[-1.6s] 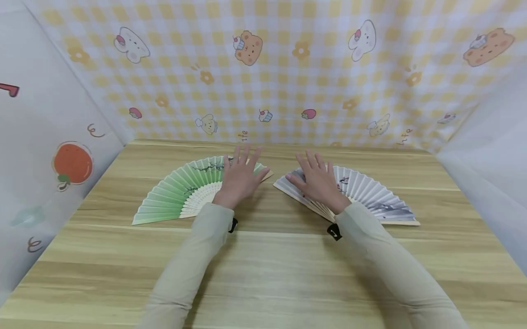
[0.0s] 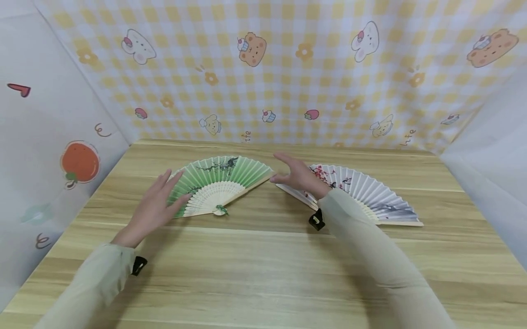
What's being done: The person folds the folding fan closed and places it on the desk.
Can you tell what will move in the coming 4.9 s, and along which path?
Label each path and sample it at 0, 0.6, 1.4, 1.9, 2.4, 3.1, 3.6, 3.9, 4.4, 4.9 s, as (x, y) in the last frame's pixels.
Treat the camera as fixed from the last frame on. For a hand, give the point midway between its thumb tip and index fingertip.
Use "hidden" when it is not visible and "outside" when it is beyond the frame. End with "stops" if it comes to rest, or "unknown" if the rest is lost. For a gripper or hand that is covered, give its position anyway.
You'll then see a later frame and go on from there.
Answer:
left hand: (180, 184) (162, 191) (145, 194) (142, 202) (138, 207) (137, 209) (139, 211) (139, 213) (138, 212) (134, 210)

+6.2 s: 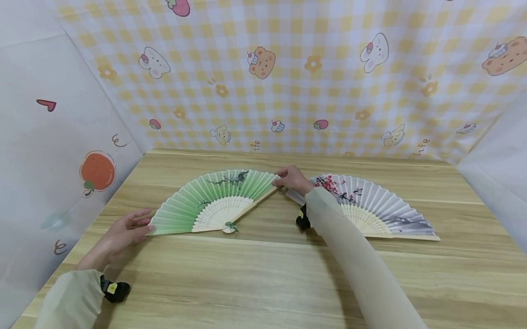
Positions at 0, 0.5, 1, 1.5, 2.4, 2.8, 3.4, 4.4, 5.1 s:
green folding fan: (221, 199) (220, 201) (219, 201) (219, 199) (218, 196) (219, 196) (224, 190) (242, 188) (265, 183)
left hand: (147, 220) (146, 221) (146, 221) (145, 220) (145, 217) (146, 214) (151, 211) (168, 207) (190, 199)
right hand: (269, 180) (269, 179) (269, 179) (270, 177) (273, 177) (273, 180) (281, 175) (305, 178) (332, 180)

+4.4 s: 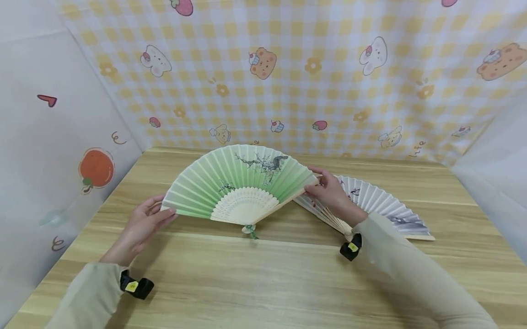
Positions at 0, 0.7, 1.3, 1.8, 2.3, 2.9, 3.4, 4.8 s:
green folding fan: (242, 186) (265, 182) (270, 174) (274, 175) (279, 179) (279, 181) (279, 186) (279, 192)
left hand: (168, 205) (191, 197) (191, 189) (194, 188) (202, 188) (204, 185) (207, 184) (215, 181)
right hand: (304, 178) (331, 180) (342, 177) (347, 178) (349, 179) (351, 177) (347, 179) (340, 179)

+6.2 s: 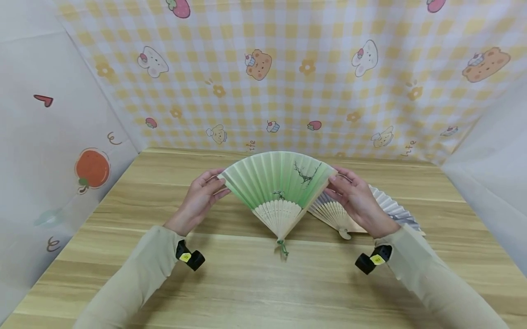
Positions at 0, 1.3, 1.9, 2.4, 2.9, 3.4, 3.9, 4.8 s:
green folding fan: (278, 192) (273, 194) (273, 197) (272, 200) (273, 202) (273, 204) stops
left hand: (221, 176) (224, 171) (232, 171) (236, 171) (240, 172) (244, 173) (246, 171) (252, 171)
right hand: (329, 173) (314, 173) (310, 174) (306, 175) (302, 174) (300, 175) stops

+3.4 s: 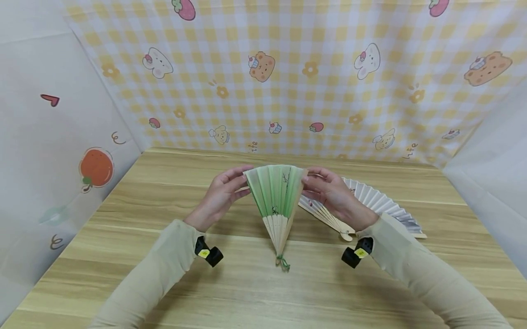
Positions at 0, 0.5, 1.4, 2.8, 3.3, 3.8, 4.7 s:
left hand: (247, 173) (249, 172) (255, 172) (255, 170) (258, 170) (261, 171) (264, 173)
right hand: (302, 176) (302, 176) (298, 176) (296, 174) (293, 174) (291, 176) (286, 177)

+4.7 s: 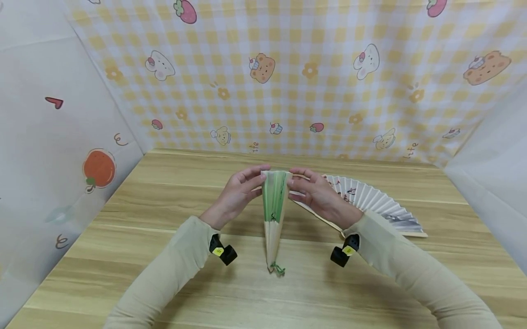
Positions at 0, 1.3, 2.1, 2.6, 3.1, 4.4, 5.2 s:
green folding fan: (274, 212) (273, 216) (270, 214) (270, 216) (270, 216) (252, 212) (250, 211)
left hand: (264, 172) (269, 177) (267, 175) (269, 176) (269, 177) (251, 174) (245, 177)
right hand: (286, 176) (281, 180) (281, 180) (277, 181) (277, 181) (256, 174) (253, 178)

